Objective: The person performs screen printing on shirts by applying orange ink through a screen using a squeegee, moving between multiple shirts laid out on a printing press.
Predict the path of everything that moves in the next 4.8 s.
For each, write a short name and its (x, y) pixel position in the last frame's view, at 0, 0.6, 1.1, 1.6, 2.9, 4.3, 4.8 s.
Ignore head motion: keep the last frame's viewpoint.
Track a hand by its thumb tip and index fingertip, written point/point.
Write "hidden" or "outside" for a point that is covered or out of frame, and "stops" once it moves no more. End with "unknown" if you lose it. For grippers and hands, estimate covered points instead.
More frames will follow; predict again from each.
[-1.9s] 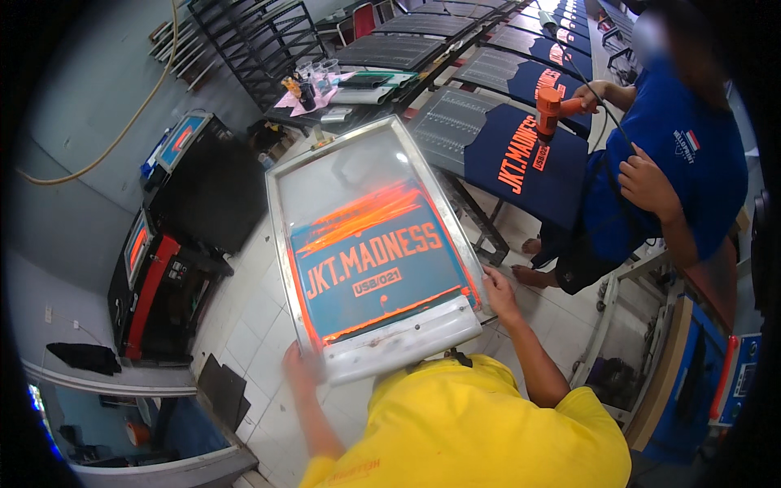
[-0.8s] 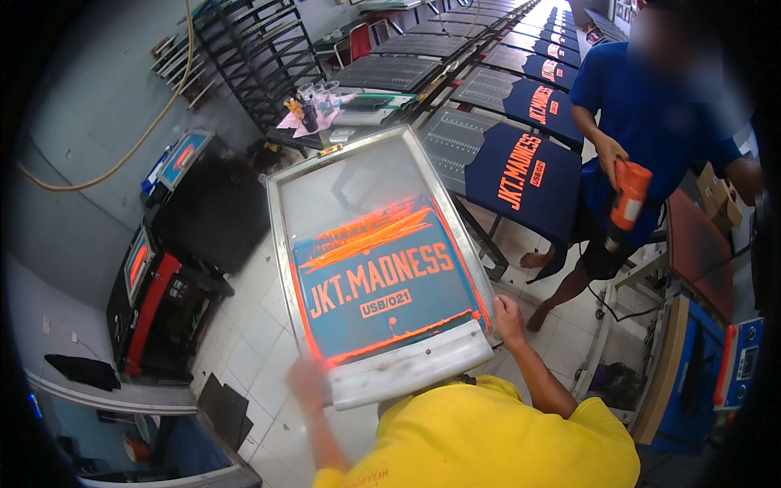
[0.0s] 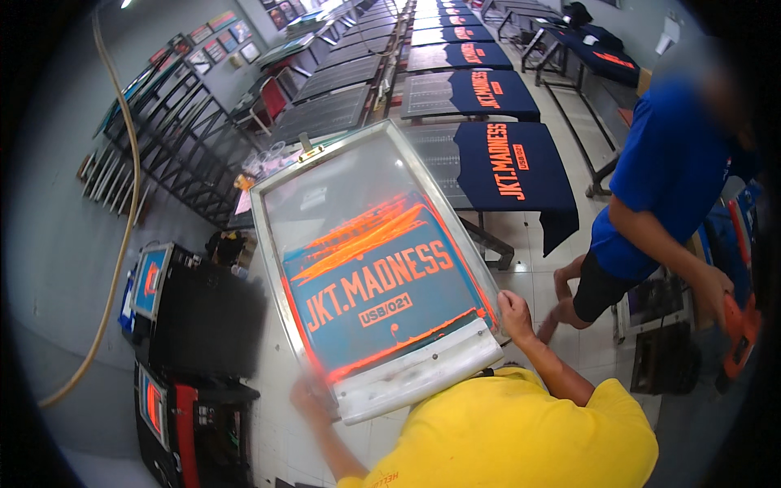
aluminum screen printing frame: (372, 261) (418, 227) (434, 217) (427, 219) (356, 287) (327, 367) (326, 366)
metal-handled squeegee: (419, 373) (419, 350) (418, 331) (422, 331) (461, 358) (430, 391) (427, 391)
left hand: (299, 377)/(313, 377) (316, 306)/(320, 310) (334, 281)/(331, 280) (327, 287)/(336, 288) (356, 410)/(356, 404) (376, 458)/(384, 455) (372, 458)/(380, 455)
right hand: (499, 295)/(498, 297) (528, 306)/(524, 312) (529, 308)/(523, 315) (530, 303)/(527, 307) (517, 228)/(517, 224) (418, 278)/(430, 284) (418, 280)/(428, 285)

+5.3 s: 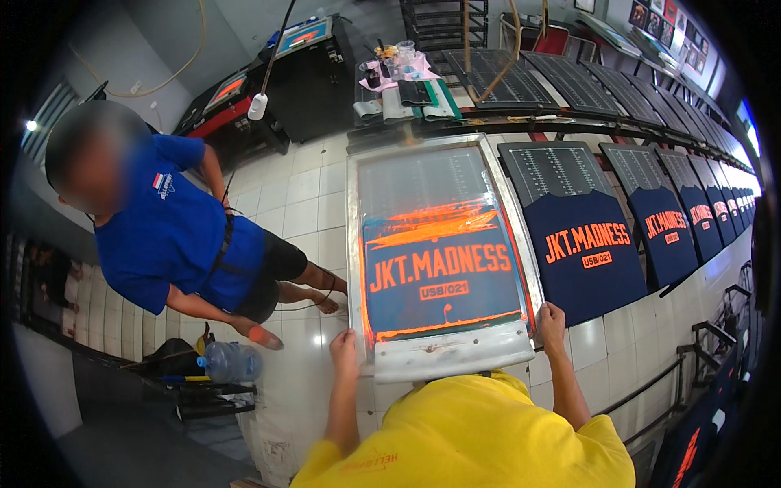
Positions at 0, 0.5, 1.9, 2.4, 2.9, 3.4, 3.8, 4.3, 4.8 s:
metal-handled squeegee: (454, 354) (453, 354) (444, 272) (433, 223) (450, 321) (447, 229) (448, 249) (458, 344) (459, 350)
left hand: (350, 331)/(354, 330) (351, 332)/(355, 331) (450, 366)/(454, 381) (451, 372)/(451, 385) (447, 379)/(446, 391) (445, 378)/(445, 388) (446, 377)/(447, 385) (445, 374)/(447, 381) (447, 378)/(448, 378)
right hand: (545, 304)/(540, 313) (543, 302)/(540, 310) (468, 273)/(465, 263) (450, 226)/(446, 216) (474, 316)/(469, 310) (466, 230)/(464, 222) (471, 250)/(467, 243) (480, 352)/(477, 339) (477, 371)/(478, 343)

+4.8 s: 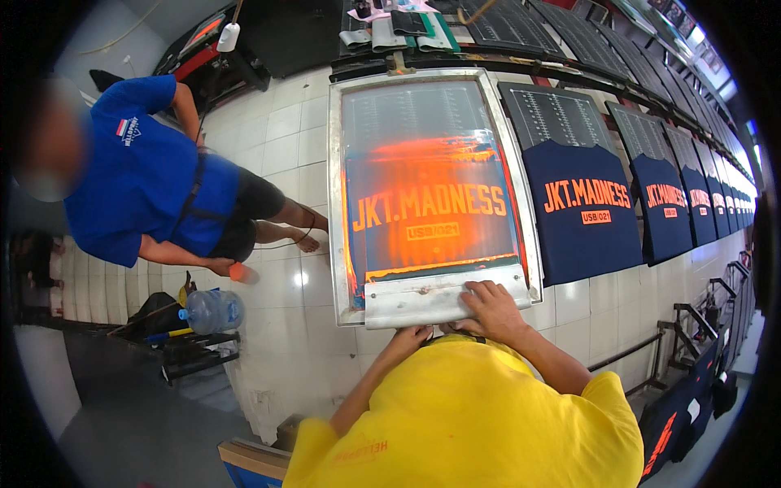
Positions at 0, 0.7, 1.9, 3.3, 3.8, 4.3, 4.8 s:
metal-handled squeegee: (447, 299) (444, 300) (448, 297) (442, 203) (433, 217) (436, 293) (421, 195)
left hand: (432, 327)/(433, 326) (332, 298)/(336, 304) (343, 303)/(331, 290) (364, 222)/(372, 207) (353, 234)/(360, 218) (358, 306)/(367, 293) (344, 206)/(355, 192)
right hand: (465, 323)/(468, 293) (536, 252)/(534, 246) (529, 270)/(537, 249) (511, 198)/(508, 191) (511, 211)/(505, 199) (515, 288)/(509, 277) (497, 193)/(493, 189)

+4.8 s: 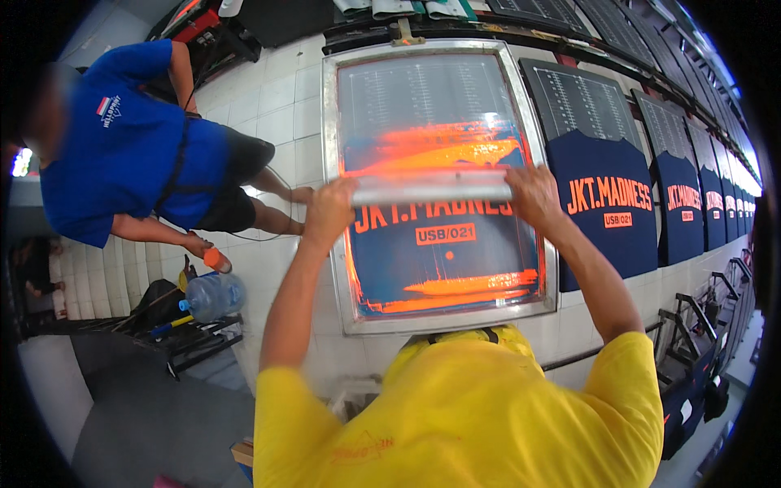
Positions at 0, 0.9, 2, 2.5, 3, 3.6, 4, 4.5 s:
metal-handled squeegee: (432, 189) (454, 287) (453, 158) (453, 303) (454, 309) (444, 302) (446, 300) (451, 304)
left hand: (343, 201)/(355, 185) (367, 301)/(377, 289) (341, 179)/(350, 159) (367, 320)/(376, 302) (384, 332)/(375, 303) (325, 279)/(323, 275) stops
right hand: (518, 188)/(514, 184) (537, 289)/(532, 279) (549, 155)/(548, 151) (527, 300)/(526, 286) (523, 310)/(535, 283) (547, 254)/(545, 245) (552, 250)/(549, 245) (555, 249)/(551, 244)

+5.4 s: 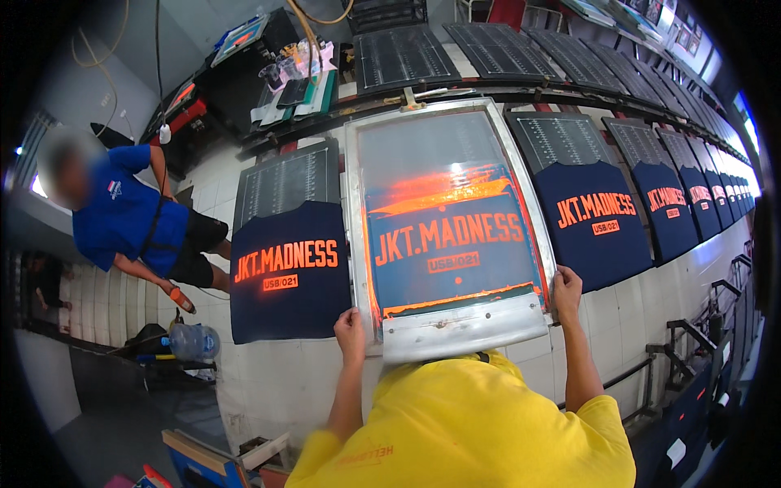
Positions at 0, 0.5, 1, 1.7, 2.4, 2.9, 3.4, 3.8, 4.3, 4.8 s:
metal-handled squeegee: (465, 331) (466, 321) (465, 322) (462, 320) (463, 267) (440, 184) (449, 245) (472, 275) (452, 182) (464, 244)
left hand: (354, 309)/(355, 309) (359, 302)/(358, 302) (357, 305)/(355, 304) (356, 313)/(360, 311) (455, 335)/(466, 346) (456, 338)/(461, 354) (455, 337)/(460, 355) stops
right hand: (558, 272)/(554, 267) (556, 265)/(552, 261) (552, 266)/(549, 262) (504, 319)/(500, 293) (485, 273)/(483, 260) (456, 191)/(455, 180) (469, 246)/(467, 236) (496, 274)/(493, 265) (470, 182)/(469, 175) (484, 247)/(486, 240)

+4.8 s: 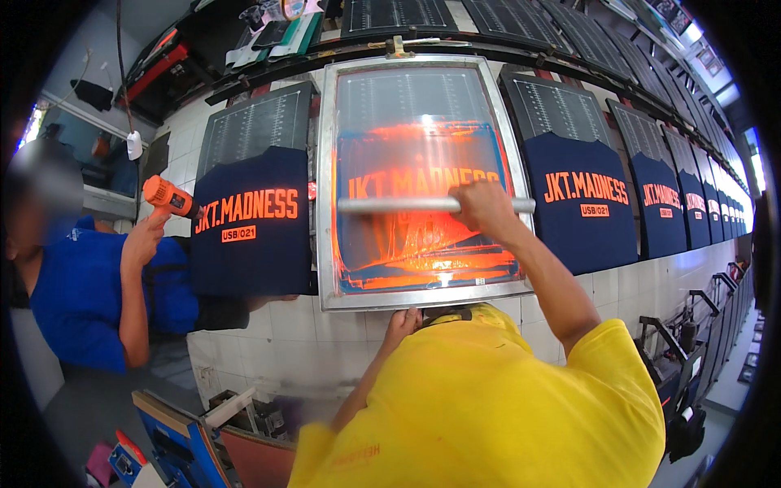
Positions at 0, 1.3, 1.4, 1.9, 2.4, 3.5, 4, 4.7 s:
metal-handled squeegee: (436, 205) (435, 285) (435, 284) (435, 287) (437, 286) (443, 265) (442, 245) (420, 195)
left hand: (413, 306)/(417, 323) (312, 276)/(312, 268) (316, 273)/(310, 265) (315, 272)/(315, 269) (362, 318)/(360, 294) (360, 275)/(369, 259) (359, 260)/(370, 244) (339, 217)/(345, 201)
right hand: (458, 210)/(460, 203) (531, 248)/(532, 235) (530, 246)/(529, 235) (530, 244)/(527, 237) (507, 302)/(508, 270) (516, 274)/(512, 255) (512, 254)/(509, 237) (499, 192)/(493, 179)

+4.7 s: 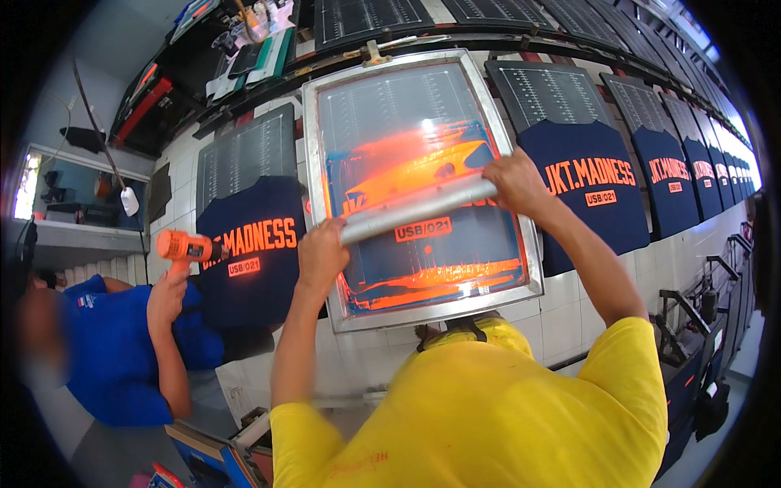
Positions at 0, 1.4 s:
left hand: (337, 241)/(341, 225) (330, 218)/(337, 204)

